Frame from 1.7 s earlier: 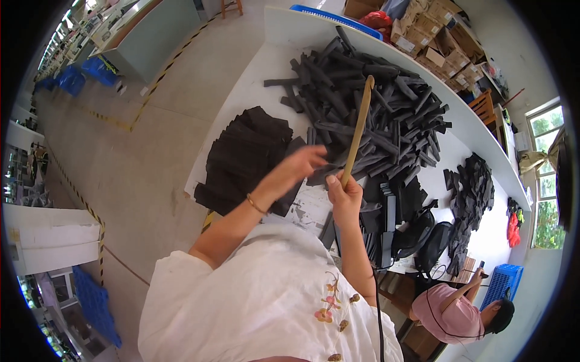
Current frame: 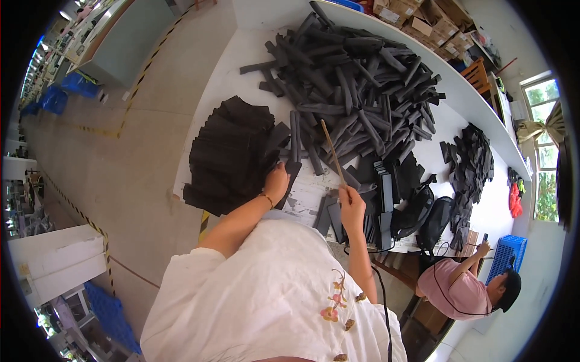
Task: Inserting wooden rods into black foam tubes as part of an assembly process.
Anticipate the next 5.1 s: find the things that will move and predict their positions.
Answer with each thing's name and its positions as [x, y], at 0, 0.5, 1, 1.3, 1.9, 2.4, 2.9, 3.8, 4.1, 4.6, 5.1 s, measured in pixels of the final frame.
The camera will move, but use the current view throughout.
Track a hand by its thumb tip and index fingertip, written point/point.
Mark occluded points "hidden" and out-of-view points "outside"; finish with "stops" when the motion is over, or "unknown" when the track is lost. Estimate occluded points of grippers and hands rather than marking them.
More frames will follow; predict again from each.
long flat wooden stick: [336, 160] [352, 163] [344, 184] [347, 190] [351, 195] [300, 170] [302, 171] [305, 165] [301, 176] [324, 206] [318, 204]
black fabric tube: [288, 184] [294, 188] [307, 177] [307, 166] [311, 167] [296, 167] [295, 164] [293, 155] [288, 159] [297, 156] [269, 131]
left hand: [288, 174]/[283, 166] [304, 170]/[296, 163] [303, 174]/[301, 170] [299, 162]/[300, 158] [304, 161]/[304, 158] [291, 147]/[291, 136] [289, 149]/[295, 148] [285, 131]/[290, 129] [281, 124]/[285, 127] [227, 101]/[241, 103] [265, 114]/[269, 119]
right hand: [342, 190]/[342, 186] [366, 198]/[365, 192] [368, 215]/[368, 208] [379, 220]/[378, 212] [379, 224]/[378, 216] [318, 194]/[313, 188] [309, 192]/[311, 184] [312, 192]/[312, 188] [312, 203]/[310, 196] [345, 239]/[340, 238] [344, 234]/[339, 233]

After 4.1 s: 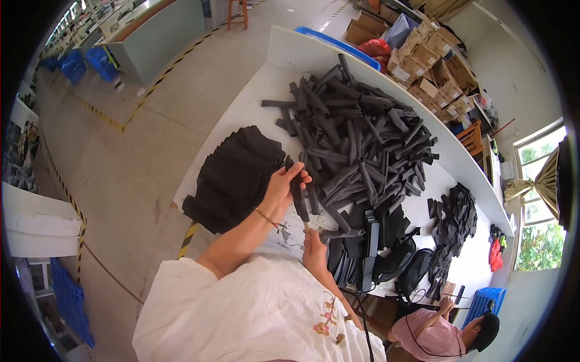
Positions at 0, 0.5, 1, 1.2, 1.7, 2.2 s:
long flat wooden stick: [303, 212] [319, 241] [313, 238] [328, 209] [297, 160] [364, 186]
black fabric tube: [297, 193] [304, 192] [284, 165] [295, 166] [299, 180] [308, 217]
left hand: [297, 162]/[300, 165] [254, 129]/[265, 134] [283, 149]/[286, 155] [292, 151]/[296, 158] [305, 168]/[304, 170] [277, 141]/[286, 147]
right hand: [308, 237]/[308, 230] [334, 273]/[329, 272] [333, 268]/[329, 267] [326, 245]/[330, 243] [306, 191]/[309, 189] [326, 236]/[324, 235]

